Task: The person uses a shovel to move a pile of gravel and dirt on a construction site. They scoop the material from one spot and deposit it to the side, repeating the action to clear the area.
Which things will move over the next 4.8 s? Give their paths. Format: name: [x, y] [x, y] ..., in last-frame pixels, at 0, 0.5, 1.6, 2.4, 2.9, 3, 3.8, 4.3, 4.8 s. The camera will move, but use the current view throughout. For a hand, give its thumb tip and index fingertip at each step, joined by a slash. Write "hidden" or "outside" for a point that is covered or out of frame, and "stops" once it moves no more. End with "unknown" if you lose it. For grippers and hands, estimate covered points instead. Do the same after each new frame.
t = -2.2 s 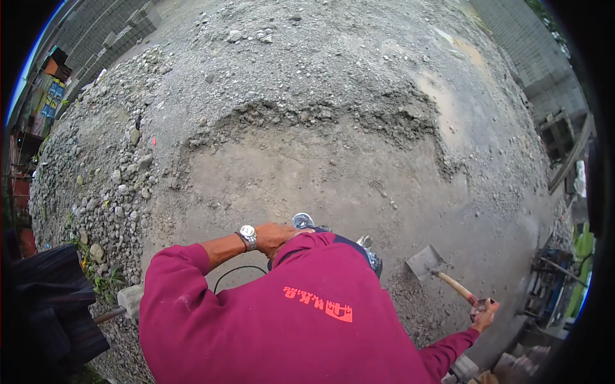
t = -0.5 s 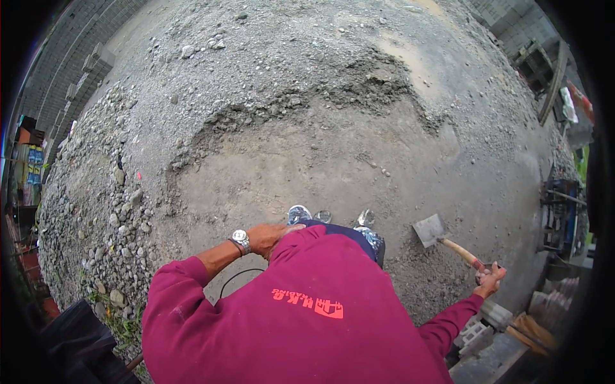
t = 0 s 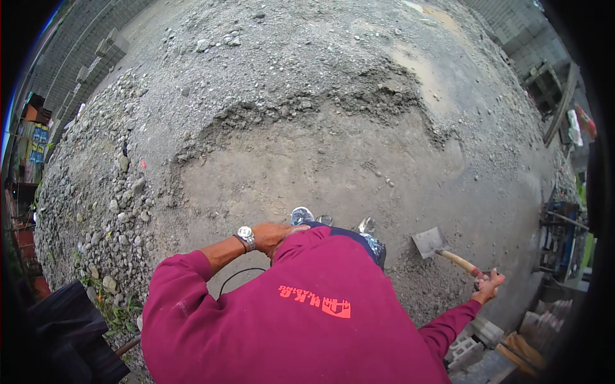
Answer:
shovel with wooden shaft and red D-handle: [456, 259] [455, 257] [462, 260] [458, 260] [456, 263] [457, 263] [451, 269] [458, 262] [471, 224]
left hand: [280, 264]/[308, 227] [279, 264]/[304, 228] [289, 250]/[303, 228] [282, 258]/[304, 227] [283, 255]/[304, 226] [283, 255]/[305, 225] [281, 254]/[305, 227] [288, 248]/[306, 227] [279, 235]/[272, 223]
right hand: [499, 269]/[491, 277] [498, 264]/[491, 270] [494, 268]/[491, 272] [494, 270]/[490, 275] [493, 275]/[488, 282] [492, 277]/[487, 284] [480, 284]/[477, 287] [484, 273]/[480, 277] [484, 213]/[482, 218]

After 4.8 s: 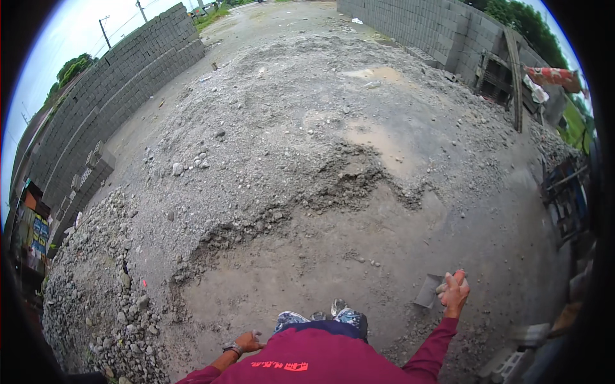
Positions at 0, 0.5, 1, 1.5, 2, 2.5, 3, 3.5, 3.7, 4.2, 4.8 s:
shovel with wooden shaft and red D-handle: [441, 290] [390, 264] [291, 231] [276, 206] [281, 157] [245, 123] [260, 145] [260, 127] [259, 140] [248, 134] [264, 163]
left hand: [266, 344]/[260, 334] [250, 297]/[246, 296] [297, 234]/[307, 254] [286, 209]/[289, 215] [296, 172]/[295, 174] [259, 137]/[259, 138] [274, 157]/[274, 159] [270, 135]/[271, 137] [276, 153]/[277, 156] [260, 148]/[261, 151] [278, 177]/[280, 182]
right hand: [451, 274]/[453, 277] [388, 249]/[395, 253] [343, 276]/[338, 272] [305, 229]/[301, 228] [315, 152]/[304, 152] [252, 97]/[246, 100] [278, 131]/[268, 135] [270, 100]/[262, 104] [276, 122]/[268, 125] [254, 123]/[248, 127] [267, 166]/[265, 171]

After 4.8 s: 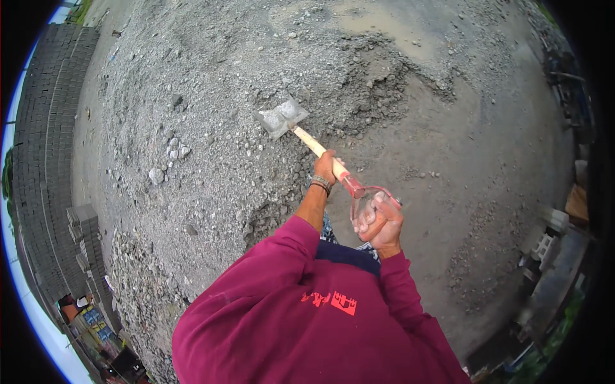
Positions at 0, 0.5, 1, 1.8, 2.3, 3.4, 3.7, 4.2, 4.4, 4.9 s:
shovel with wooden shaft and red D-handle: [322, 154] [438, 213] [500, 282] [524, 242] [530, 248] [519, 274] [518, 271] [541, 262] [551, 247] [558, 211]
left hand: [337, 150]/[338, 154] [428, 202]/[426, 212] [366, 212]/[364, 216] [423, 175]/[419, 175] [413, 232]/[406, 224] [431, 272]/[443, 254] [438, 274]/[450, 256] [422, 227]/[408, 225] [444, 208]/[433, 210] [516, 148]/[508, 145]
right hand: [383, 201]/[381, 209] [431, 310]/[441, 294] [490, 302]/[487, 298] [537, 245]/[527, 244] [547, 241]/[538, 240] [528, 279]/[521, 278] [532, 279]/[526, 277] [558, 271]/[553, 262] [565, 257]/[560, 247] [571, 218]/[566, 217]

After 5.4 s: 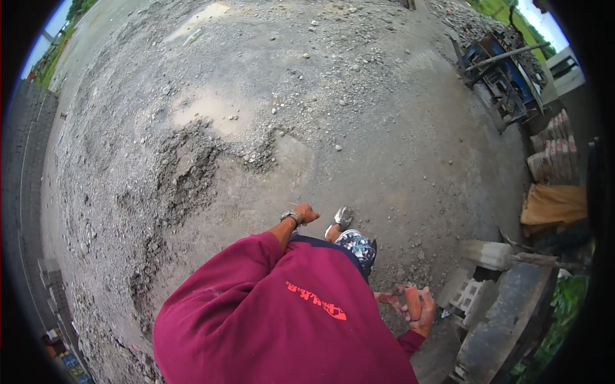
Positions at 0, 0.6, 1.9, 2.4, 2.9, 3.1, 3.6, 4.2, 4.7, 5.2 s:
shovel with wooden shaft and red D-handle: [382, 298] [462, 149] [424, 76] [415, 53] [419, 36] [415, 36] [435, 52] [423, 44] [425, 41] [435, 51]
left hand: [318, 215]/[309, 218] [408, 164]/[396, 179] [403, 91]/[404, 94] [395, 63]/[395, 68] [407, 48]/[408, 51] [405, 46]/[406, 50] [425, 61]/[424, 67] [414, 55]/[413, 59] [419, 51]/[417, 55] [428, 62]/[425, 67]
right hand: [430, 288]/[413, 292] [478, 176]/[466, 165] [457, 50]/[458, 51] [448, 37]/[449, 39] [448, 19]/[451, 21] [452, 26]/[454, 28] [470, 49]/[470, 51] [462, 51]/[463, 52] [467, 49]/[467, 49] [475, 58]/[476, 59]

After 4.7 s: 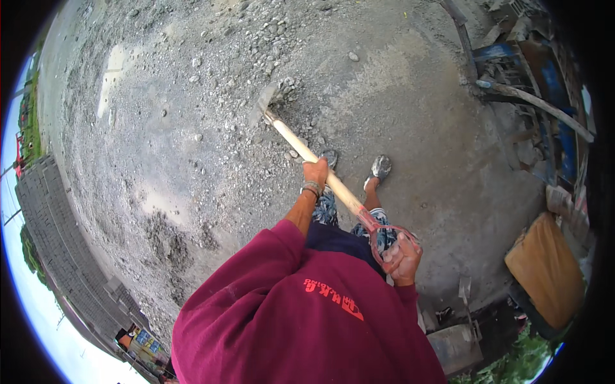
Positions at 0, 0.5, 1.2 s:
shovel with wooden shaft and red D-handle: [318, 166] [346, 177] [346, 176]
left hand: [323, 158]/[321, 164] [346, 171]/[341, 175] [353, 179]/[344, 183]
right hand: [403, 235]/[400, 239] [423, 239]/[420, 249] [427, 248]/[420, 254]

